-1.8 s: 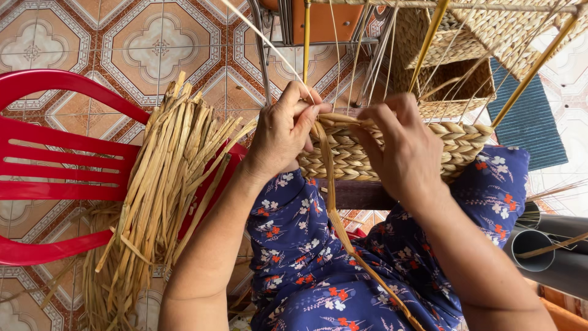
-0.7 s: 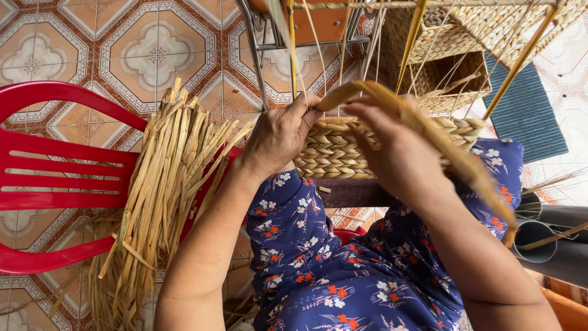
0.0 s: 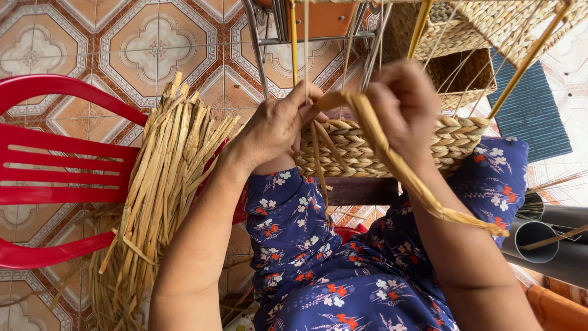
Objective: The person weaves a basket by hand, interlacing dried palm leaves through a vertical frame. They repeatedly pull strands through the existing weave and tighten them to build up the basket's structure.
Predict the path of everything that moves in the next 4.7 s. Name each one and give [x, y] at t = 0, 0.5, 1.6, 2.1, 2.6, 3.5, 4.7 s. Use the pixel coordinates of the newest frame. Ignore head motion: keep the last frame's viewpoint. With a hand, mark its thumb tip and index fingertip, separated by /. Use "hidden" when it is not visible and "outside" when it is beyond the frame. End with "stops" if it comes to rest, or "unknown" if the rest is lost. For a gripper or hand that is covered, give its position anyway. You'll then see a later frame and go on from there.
long golden dried leaf strand: [404, 175] [443, 112] [436, 135] [422, 128] [477, 162] [481, 168] [391, 179]
short tan dried leaf strand: [320, 170] [320, 170] hidden [409, 80] [445, 92] [359, 121] hidden
left hand: [318, 103]/[329, 89] [333, 110]/[335, 108] [319, 105]/[320, 96] [338, 108]/[331, 105] [334, 110]/[340, 108] [323, 98]/[324, 89] [343, 95]/[353, 91]
right hand: [368, 88]/[366, 94] [397, 115]/[401, 89] [345, 142]/[339, 127] [359, 138]/[355, 124] [392, 121]/[377, 127] [357, 130]/[379, 126] [393, 180]/[389, 174]

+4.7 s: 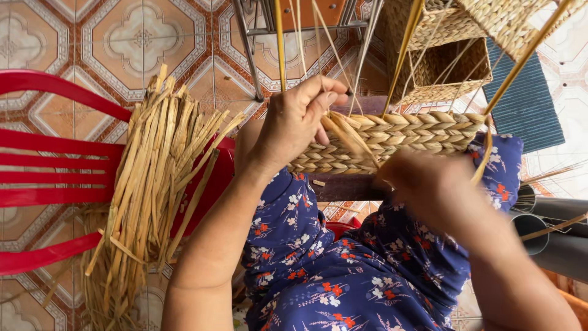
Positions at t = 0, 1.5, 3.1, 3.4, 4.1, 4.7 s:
long golden dried leaf strand: [386, 175] [362, 219] [362, 219] [362, 219] [362, 219] [352, 213]
long pale dried leaf strand: hidden [148, 174] [419, 159] [437, 164] [493, 181] [488, 180]
left hand: [334, 90]/[345, 85] [167, 159]/[163, 161] [347, 226]/[349, 210] [314, 173]/[317, 158] [323, 124]/[319, 119] [336, 110]/[327, 104]
right hand: [387, 178]/[383, 171] [437, 157]/[438, 152] [487, 127]/[475, 128] unknown

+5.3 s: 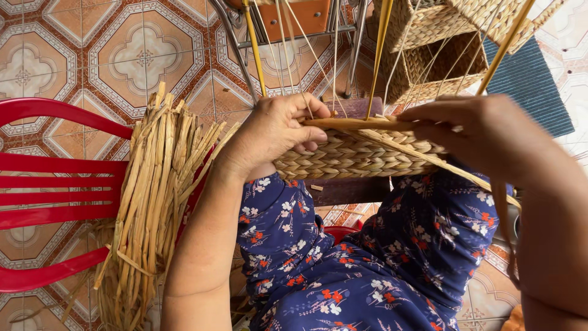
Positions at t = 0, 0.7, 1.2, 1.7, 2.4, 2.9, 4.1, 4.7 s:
long golden dried leaf strand: [432, 124] [443, 70] [432, 85] [473, 101] [437, 128] [462, 113] hidden hidden
long pale dried leaf strand: [446, 165] [466, 170] [469, 194] [399, 180] [399, 180] [473, 161] [463, 75] [504, 153]
left hand: [322, 129]/[326, 117] [314, 116]/[316, 112] [319, 115]/[317, 111] [323, 113]/[323, 113] [301, 110]/[297, 103] [340, 121]/[347, 118] [341, 105]/[341, 102] [351, 102]/[355, 102]
right hand: [418, 128]/[408, 111] [334, 120]/[346, 110] [345, 119]/[342, 108] [414, 109]/[391, 101] [369, 140]/[383, 124] [355, 128]/[352, 115] [446, 97]/[426, 107] [382, 118]/[401, 108]

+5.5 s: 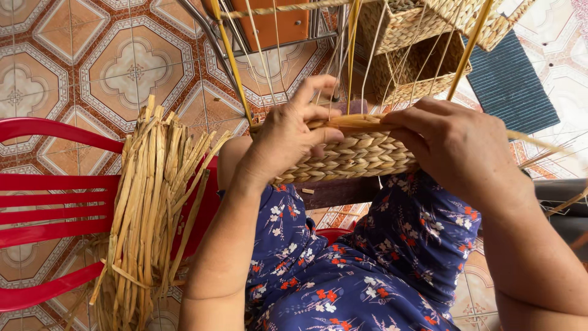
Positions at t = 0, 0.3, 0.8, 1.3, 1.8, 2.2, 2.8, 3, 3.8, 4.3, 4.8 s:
long pale dried leaf strand: [459, 129] [457, 88] [417, 32] [339, 35] [398, 55] [467, 106] hidden hidden [405, 180] [410, 160] [451, 82]
left hand: [337, 125]/[333, 89] [337, 109]/[329, 109] [339, 128]/[334, 125] [340, 108]/[342, 108] [336, 108]/[338, 107] [305, 110]/[308, 100] [357, 110]/[357, 106] [354, 119]/[354, 111] [368, 118]/[380, 106] [362, 104]/[362, 103] [371, 107]/[365, 108]
right hand: [390, 133]/[389, 122] [399, 129]/[408, 112] [340, 96]/[346, 86] [358, 71]/[358, 59] [431, 103]/[422, 107] [479, 137]/[469, 127] [392, 139]/[389, 125] [390, 124]/[391, 91] [404, 130]/[416, 108] [403, 154]/[411, 136] [403, 119]/[403, 108]

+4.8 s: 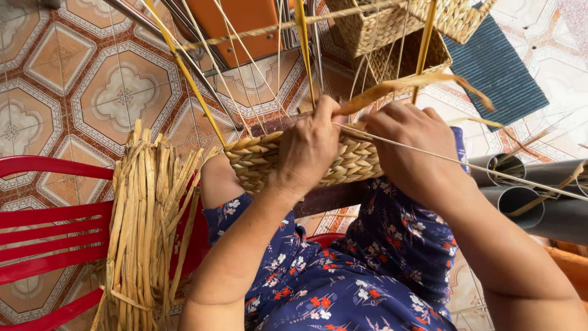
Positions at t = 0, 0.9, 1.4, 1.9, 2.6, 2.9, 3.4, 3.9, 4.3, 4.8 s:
left hand: [340, 113]/[334, 115] [352, 111]/[355, 108] [334, 123]/[335, 107] [348, 112]/[341, 111] [359, 115]/[359, 111] [359, 111]/[364, 105] [352, 102]/[355, 91] [357, 114]/[353, 93] [370, 111]/[366, 107] [359, 101]/[356, 99]
right hand: [366, 124]/[364, 114] [388, 116]/[406, 106] [373, 146]/[385, 127] [377, 120]/[374, 104] [397, 122]/[390, 101] [381, 123]/[387, 108] [432, 106]/[444, 102] [392, 152]/[397, 138] [403, 107]/[403, 99] [430, 65]/[418, 75]

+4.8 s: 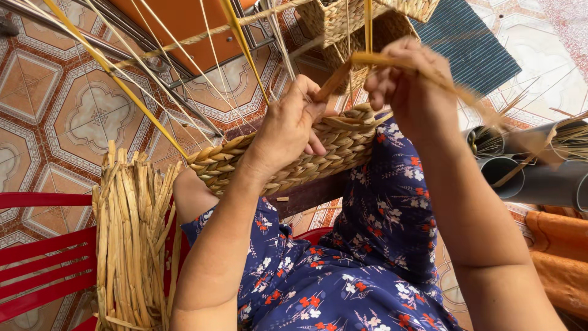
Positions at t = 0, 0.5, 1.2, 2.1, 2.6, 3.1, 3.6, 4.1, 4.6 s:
partly woven basket on an upright frame: [285, 143] [285, 144] [285, 142] [282, 145] [284, 141] [276, 152] stops
broad brown dried leaf strand: hidden hidden hidden hidden hidden hidden [126, 230] [108, 229] [294, 197]
left hand: [321, 103]/[319, 101] [342, 104]/[348, 94] [349, 117]/[349, 102] [343, 91]/[340, 93] [348, 78]/[348, 82] [154, 192]/[155, 180] [138, 221]/[133, 221] [102, 219]/[104, 216] [264, 209]/[260, 196]
right hand: [383, 60]/[373, 71] [390, 104]/[393, 86] [367, 117]/[363, 105] [404, 78]/[390, 83] [382, 95]/[386, 95] [410, 96]/[405, 95] [418, 117]/[413, 121] [423, 126]/[420, 124] [381, 193]/[376, 159]

